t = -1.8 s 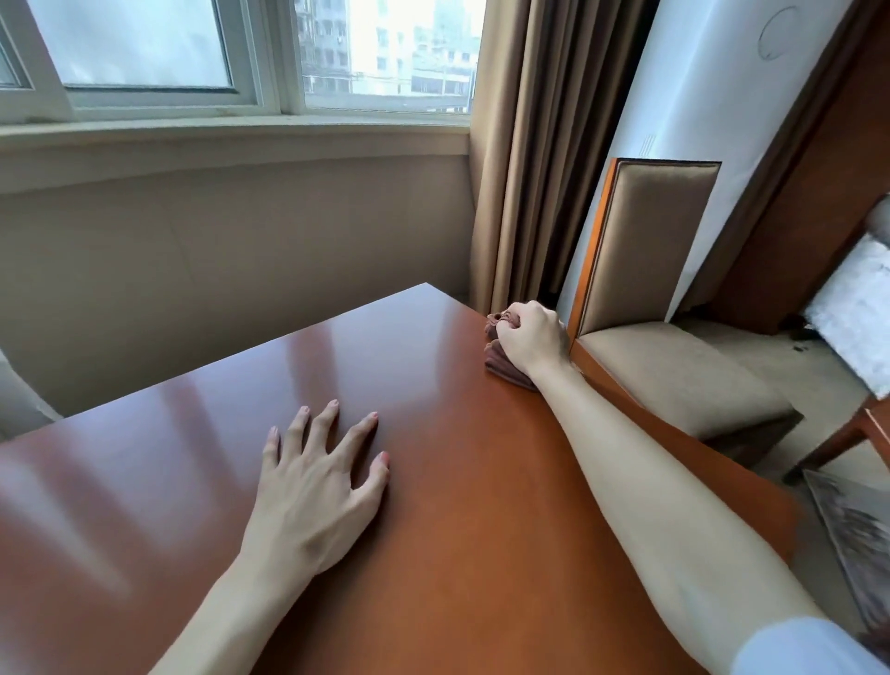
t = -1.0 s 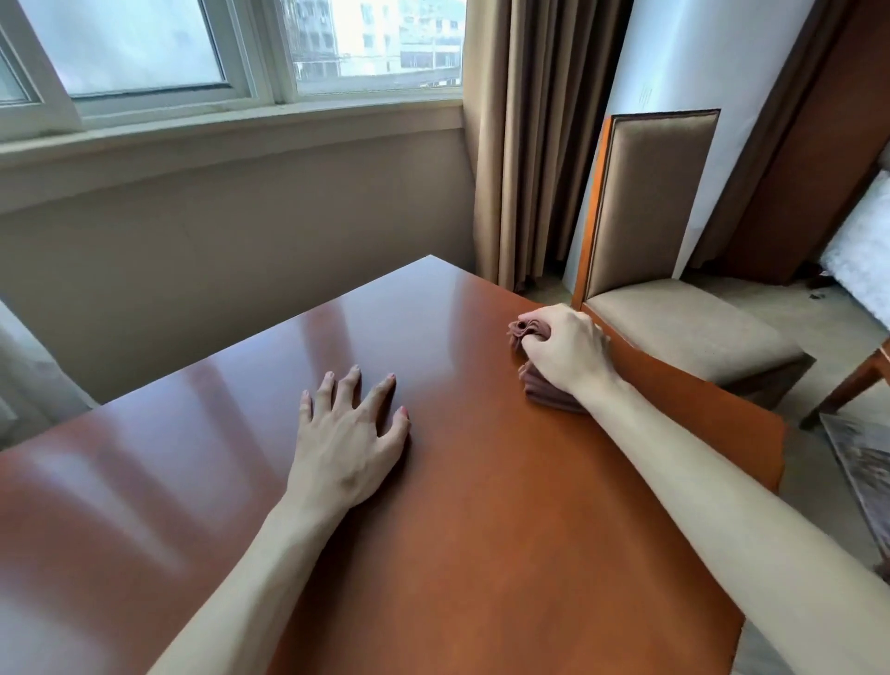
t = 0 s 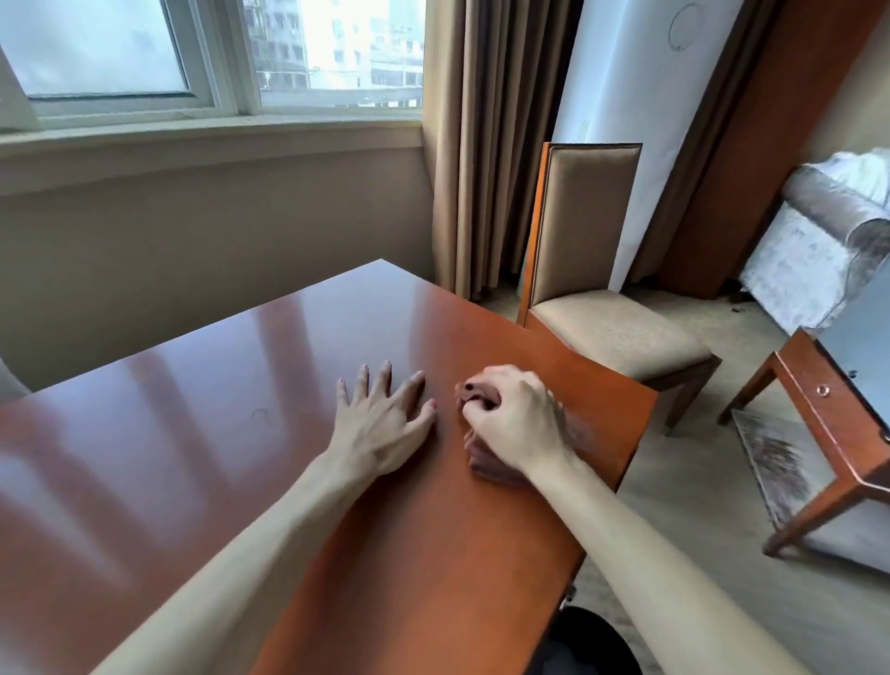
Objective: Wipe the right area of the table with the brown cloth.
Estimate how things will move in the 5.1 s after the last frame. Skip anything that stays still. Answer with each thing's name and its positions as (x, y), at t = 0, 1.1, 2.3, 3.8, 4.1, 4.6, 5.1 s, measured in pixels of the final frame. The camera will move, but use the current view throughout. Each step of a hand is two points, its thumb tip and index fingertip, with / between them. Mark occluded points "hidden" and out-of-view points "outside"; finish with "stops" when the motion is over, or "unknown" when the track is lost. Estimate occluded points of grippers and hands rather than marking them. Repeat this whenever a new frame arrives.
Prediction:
brown cloth: (492, 434) (528, 432) (581, 445) (503, 357) (494, 379) (528, 426) (366, 463)
left hand: (431, 402)/(421, 372) (431, 404)/(420, 370) (431, 406)/(422, 373) (429, 405)/(420, 372) (430, 406)/(420, 375) (388, 485)/(386, 436) (270, 445)/(265, 414)
right hand: (473, 401)/(469, 385) (519, 399)/(510, 394) (578, 416)/(569, 407) (498, 335)/(488, 330) (487, 352)/(476, 348) (535, 401)/(527, 399) (352, 451)/(337, 440)

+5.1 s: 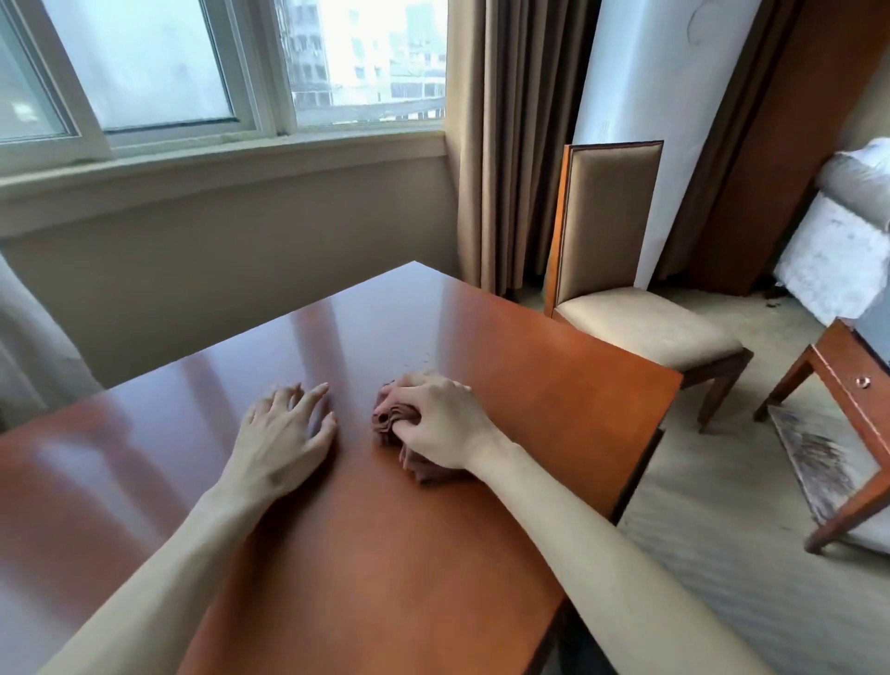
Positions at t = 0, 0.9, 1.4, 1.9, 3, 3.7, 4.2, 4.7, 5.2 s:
brown cloth: (413, 433) (526, 370) (493, 403) (502, 344) (517, 330) (395, 596) (389, 641) (397, 361) (339, 455)
left hand: (331, 417)/(323, 394) (326, 420)/(321, 389) (327, 417)/(323, 387) (327, 416)/(324, 386) (419, 395)/(412, 366) (339, 512)/(331, 480) (299, 599)/(293, 539) (203, 462)/(191, 429) (205, 465)/(193, 431)
right hand: (402, 422)/(387, 413) (523, 347)/(516, 343) (479, 377)/(464, 370) (503, 319)/(501, 318) (506, 309)/(509, 314) (371, 571)/(364, 539) (355, 607)/(348, 576) (385, 338)/(395, 342) (319, 437)/(316, 430)

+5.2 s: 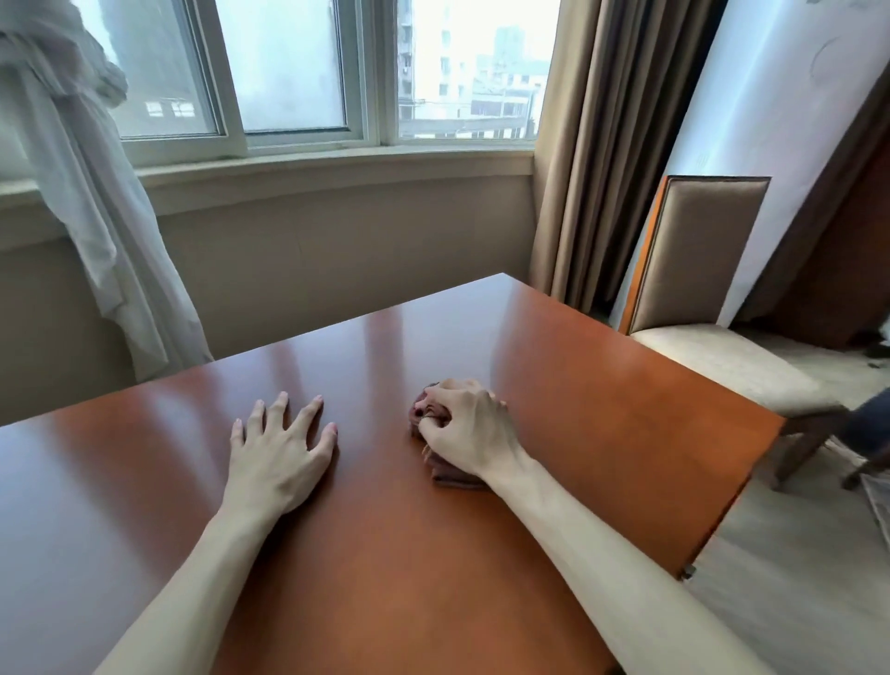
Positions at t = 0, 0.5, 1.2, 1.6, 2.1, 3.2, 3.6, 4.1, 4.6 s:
brown cloth: (444, 438) (431, 409) (345, 378) (318, 529) (317, 360) (539, 593) (569, 571) (691, 422) (704, 474)
left hand: (330, 427)/(318, 397) (328, 430)/(317, 399) (324, 425)/(315, 397) (214, 452)/(203, 420) (191, 470)/(171, 435) outside outside/(386, 639) (567, 501)/(535, 448) (566, 503)/(535, 452)
right hand: (430, 419)/(424, 413) (414, 384)/(418, 384) (322, 359)/(324, 358) (295, 521)/(273, 500) (299, 340)/(302, 341) (533, 561)/(527, 546) (563, 541)/(568, 539) (690, 398)/(690, 402) (686, 441)/(672, 430)

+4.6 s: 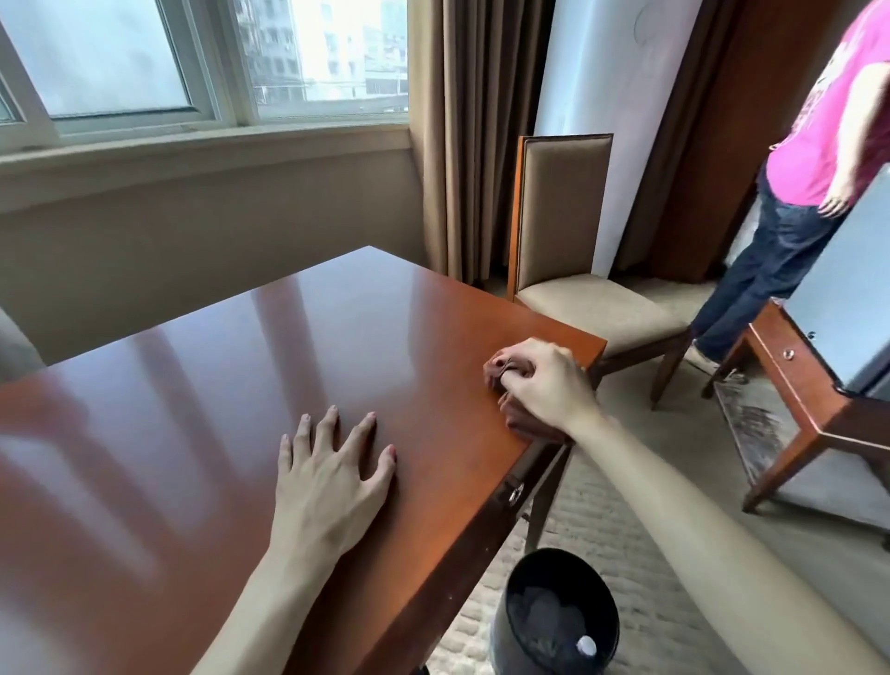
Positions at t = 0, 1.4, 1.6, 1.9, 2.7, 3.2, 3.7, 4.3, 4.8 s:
brown cloth: (524, 399) (545, 355) (509, 348) (328, 523) outside outside outside outside outside
left hand: (389, 449)/(371, 409) (386, 452)/(371, 412) (387, 450)/(372, 413) (263, 479)/(273, 441) outside outside outside outside outside
right hand: (506, 373)/(497, 366) (546, 335)/(544, 339) (509, 323)/(509, 323) (317, 476)/(320, 475) outside outside outside outside outside

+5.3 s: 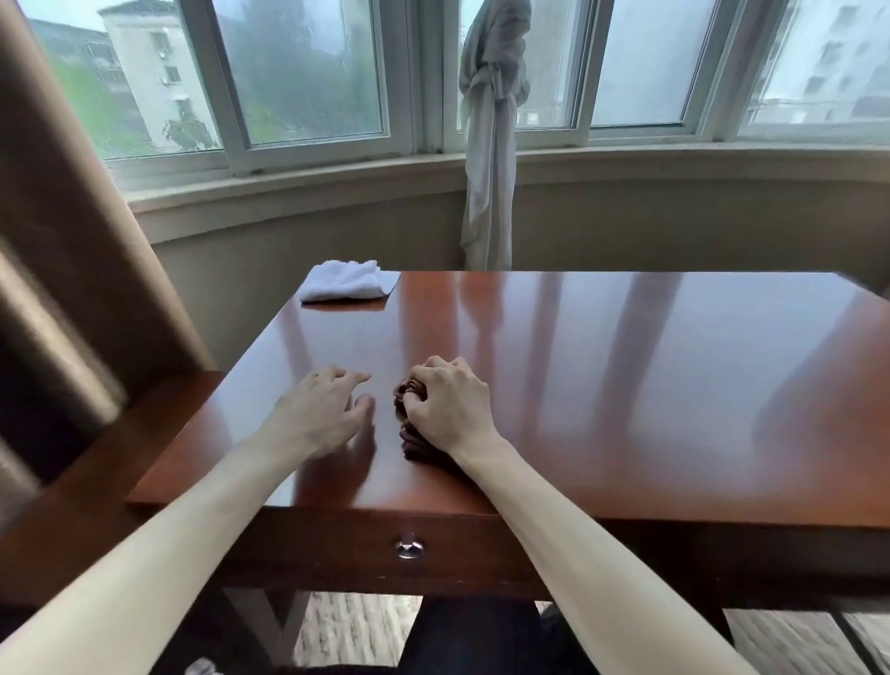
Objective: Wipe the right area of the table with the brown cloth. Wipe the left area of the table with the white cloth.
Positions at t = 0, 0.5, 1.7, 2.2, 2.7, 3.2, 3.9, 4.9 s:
brown cloth: (420, 419) (374, 416) (208, 494) (339, 433) (322, 432) (374, 418) (368, 408) (449, 282)
left hand: (366, 393)/(365, 379) (308, 415)/(309, 393) (106, 460)/(128, 448) (234, 450)/(237, 424) (269, 425)/(272, 399) (357, 435)/(371, 388) (361, 416)/(370, 376) (445, 284)/(444, 267)
right hand: (411, 389)/(412, 388) (365, 393)/(371, 390) (188, 477)/(172, 479) (326, 406)/(320, 406) (329, 433)/(321, 401) (426, 426)/(383, 391) (376, 410)/(376, 373) (465, 285)/(461, 271)

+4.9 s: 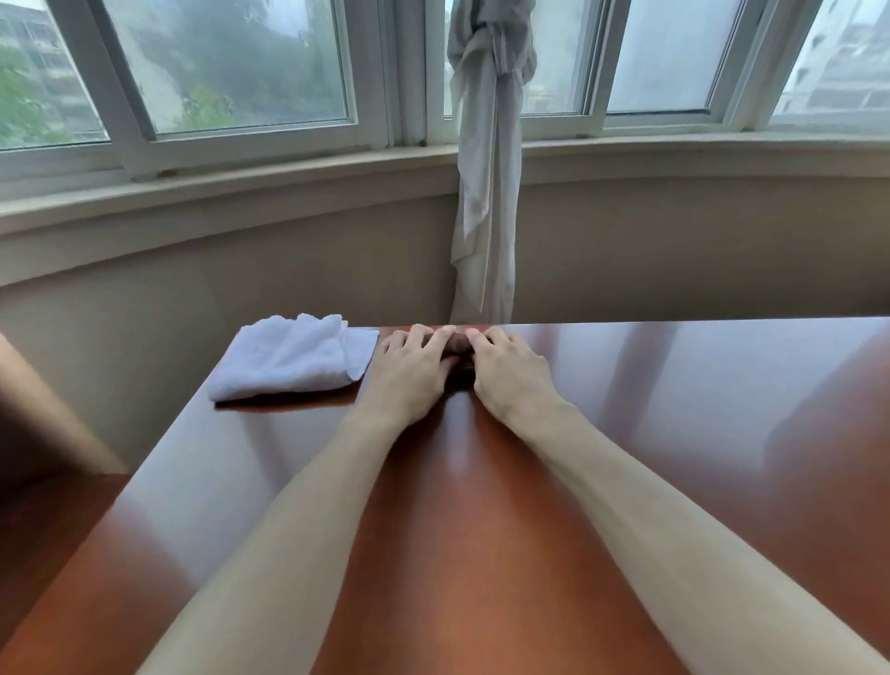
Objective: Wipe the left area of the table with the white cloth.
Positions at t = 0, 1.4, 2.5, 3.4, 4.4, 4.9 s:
white cloth: (292, 358) (301, 355) (292, 404) (292, 374) (290, 345) (178, 576)
left hand: (452, 356)/(448, 326) (209, 470)/(209, 427) (190, 467)/(169, 430) (191, 465)/(163, 423) (194, 460)/(168, 418) (27, 552)/(57, 511)
right hand: (485, 358)/(475, 333) (269, 353)/(261, 339) (204, 413)/(214, 385) (223, 374)/(225, 360) (225, 344)/(232, 327) outside/(5, 557)

